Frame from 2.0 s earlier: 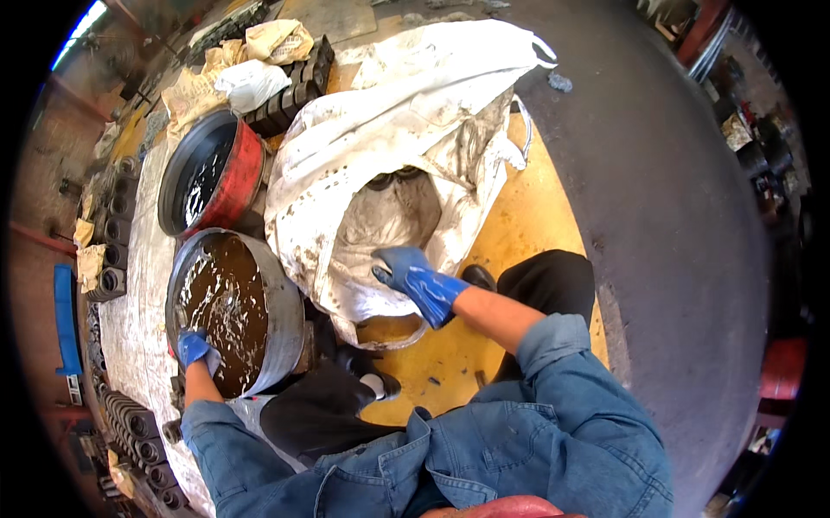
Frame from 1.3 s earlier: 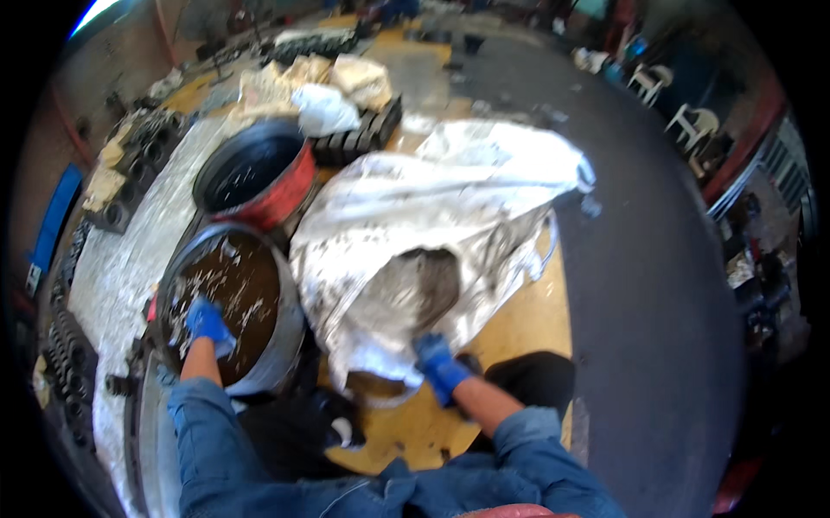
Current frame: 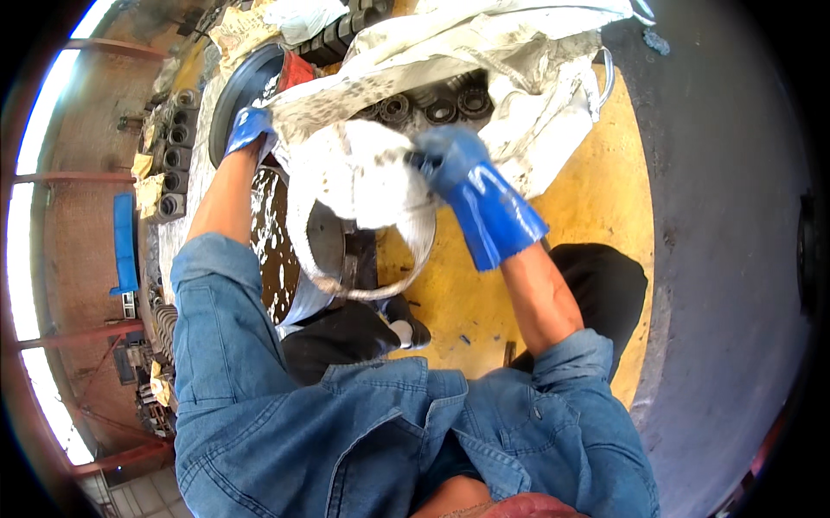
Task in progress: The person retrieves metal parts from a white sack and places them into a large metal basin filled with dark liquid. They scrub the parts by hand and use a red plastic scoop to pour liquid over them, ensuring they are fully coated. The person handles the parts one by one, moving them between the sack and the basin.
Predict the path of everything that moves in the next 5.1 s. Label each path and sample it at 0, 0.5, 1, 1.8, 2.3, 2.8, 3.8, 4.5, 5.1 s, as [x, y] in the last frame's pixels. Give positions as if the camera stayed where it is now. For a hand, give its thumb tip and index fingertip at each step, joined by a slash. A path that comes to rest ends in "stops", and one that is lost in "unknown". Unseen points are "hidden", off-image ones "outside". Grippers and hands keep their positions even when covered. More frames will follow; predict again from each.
large white woven sack: [434, 104] [420, 116] [414, 136] [406, 136] [410, 131] [411, 141] [475, 98] [383, 66] [383, 66]
low stool with dark metal legs: [510, 352] [510, 352] [510, 352] [510, 352] [510, 352] [510, 352] [510, 352] [510, 352] [511, 371]
left hand: [268, 119]/[268, 122] [285, 134]/[291, 134] [360, 205]/[365, 223] [349, 156]/[360, 152] [375, 175]/[398, 183] [380, 120]/[393, 122] [376, 126]/[363, 132] [349, 198]/[341, 199] [267, 264]/[270, 246]
right hand: [410, 156]/[410, 147] [447, 212]/[455, 208] [479, 234]/[502, 216] [453, 123]/[462, 117] [456, 155]/[459, 144] [449, 122]/[450, 108] [442, 111]/[443, 94] [458, 228]/[460, 209] [507, 351]/[519, 345]

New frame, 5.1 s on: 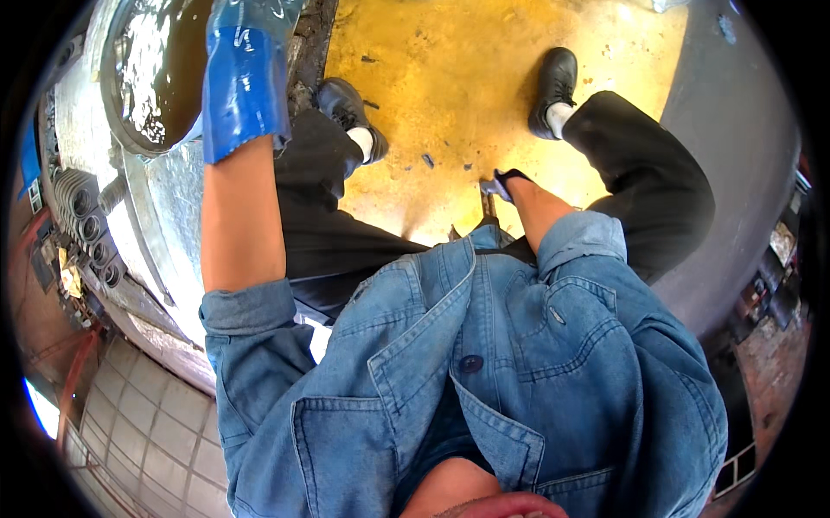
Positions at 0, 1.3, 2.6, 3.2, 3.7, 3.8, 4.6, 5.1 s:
low stool with dark metal legs: [489, 214] [504, 110] [476, 57] stops
left hand: [221, 6]/outside outside [109, 82]/[110, 81] [228, 47]/[198, 62] [231, 58]/[208, 65] [243, 61]/[229, 67] [260, 65]/[240, 60] [231, 63]/[221, 68]
right hand: [483, 188]/[493, 185] [497, 116]/[505, 124] [455, 39]/[460, 32] [197, 7]/[203, 1] [160, 5]/outside [147, 0]/outside outside outside

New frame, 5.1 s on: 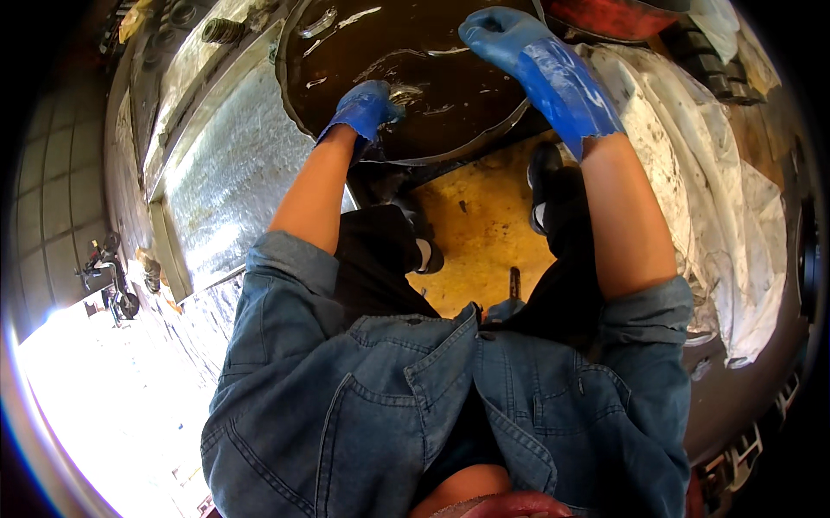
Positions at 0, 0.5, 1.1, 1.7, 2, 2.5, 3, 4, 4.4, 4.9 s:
steel roller bearing: [397, 106] [408, 127] [395, 123] [426, 121] [422, 125] [399, 117] [408, 117] [440, 122] [425, 118] [427, 112]
left hand: [397, 114]/[387, 101] [424, 118]/[409, 119] [405, 107]/[406, 93] [430, 109]/[433, 114] [409, 121]/[413, 134] [392, 90]/[407, 96] [383, 106]/[394, 105] [332, 72]/[354, 56] [350, 63]/[353, 45] [349, 52]/[343, 32]
right hand: [463, 30]/[473, 27] [438, 62]/[453, 56] [440, 68]/[454, 60] [442, 92]/[456, 92] [441, 102]/[453, 104] [415, 114]/[424, 118] [414, 96]/[428, 95] [441, 127]/[451, 118] [428, 128]/[437, 117] [426, 117]/[435, 107]

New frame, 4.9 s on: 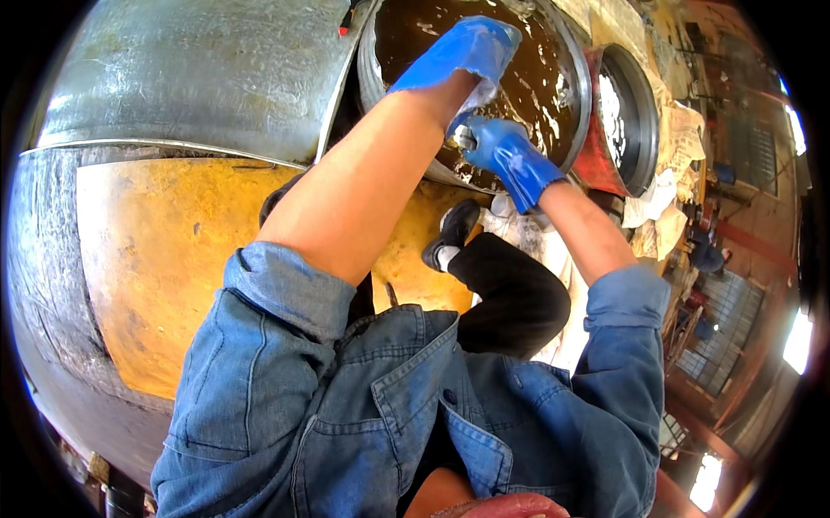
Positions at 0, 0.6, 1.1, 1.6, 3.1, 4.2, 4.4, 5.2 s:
steel roller bearing: [464, 136] [470, 125] [466, 112] [467, 114] [458, 123] [475, 120] [503, 108] [501, 109]
left hand: [505, 62]/[514, 43] [499, 34]/[512, 43] [499, 31]/[504, 33] [486, 29]/[493, 29] [482, 48]/[493, 40] [482, 33]/[478, 34] [501, 72]/[491, 59] [485, 89]/[483, 85]
right hand: [466, 142]/[469, 136] [472, 134]/[473, 135] [457, 128]/[461, 120] [461, 127]/[467, 125] [463, 129]/[457, 116] [486, 128]/[488, 125] [521, 122]/[510, 117] [529, 121]/[511, 113]

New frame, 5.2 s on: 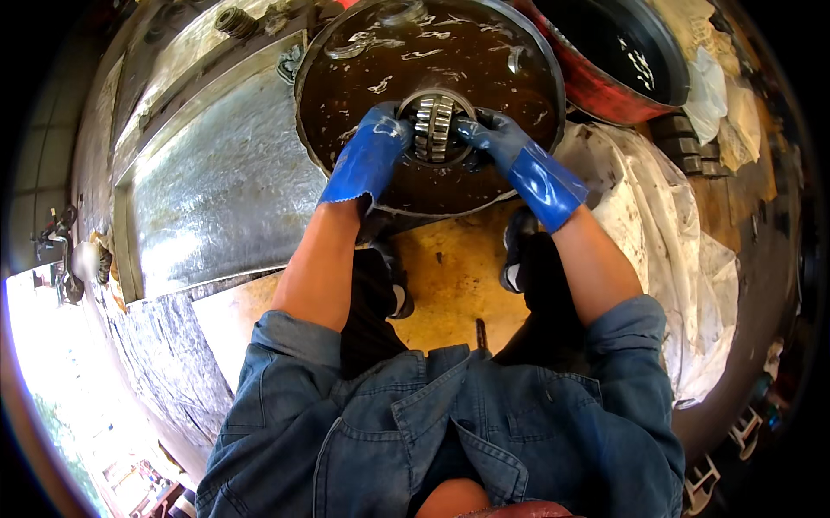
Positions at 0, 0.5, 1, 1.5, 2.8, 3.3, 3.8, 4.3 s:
steel roller bearing: [434, 127] [412, 135] [424, 156] [420, 172] [426, 161] [382, 153] [419, 159] [420, 149]
left hand: [407, 122]/[413, 116] [385, 137]/[383, 132] [417, 165]/[407, 149] [426, 181]/[407, 171] [408, 183]/[412, 170] [394, 157]/[384, 146] [403, 158]/[406, 143] [412, 156]/[407, 145]
right hand: [456, 122]/[449, 122] [472, 114]/[473, 112] [489, 119]/[488, 114] [502, 106]/[502, 101] [511, 101]/[513, 96] [509, 99]/[512, 96] [520, 104]/[518, 111] [508, 108]/[517, 109]

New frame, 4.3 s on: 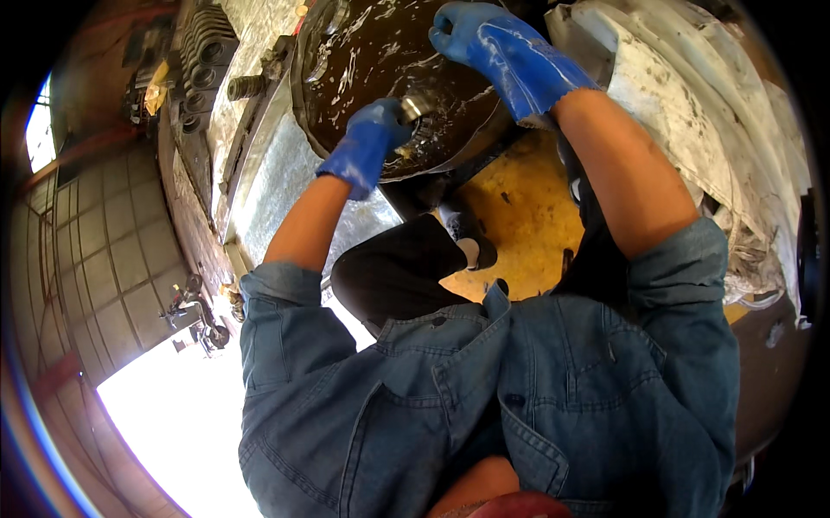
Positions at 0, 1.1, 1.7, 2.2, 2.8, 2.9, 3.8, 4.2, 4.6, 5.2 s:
steel roller bearing: [414, 113] [388, 95] [373, 83] [383, 88] [408, 96] [407, 98] [424, 110] [419, 114] [420, 116] [425, 110]
left hand: [407, 122]/[403, 114] [379, 126]/[388, 127] [375, 109]/[375, 103] [383, 112]/[386, 100] [392, 105]/[402, 97] [389, 106]/[402, 99] [310, 110]/[321, 98] [289, 126]/[296, 115] [280, 138]/[289, 128] [274, 134]/[288, 118]
right hand: [435, 41]/[449, 35] [425, 60]/[441, 43] [388, 61]/[393, 46] [387, 41]/[392, 40] [392, 83]/[415, 72] [397, 87]/[418, 81] [426, 116]/[428, 101] [428, 114]/[427, 96] [425, 110]/[423, 100] [437, 114]/[437, 109]

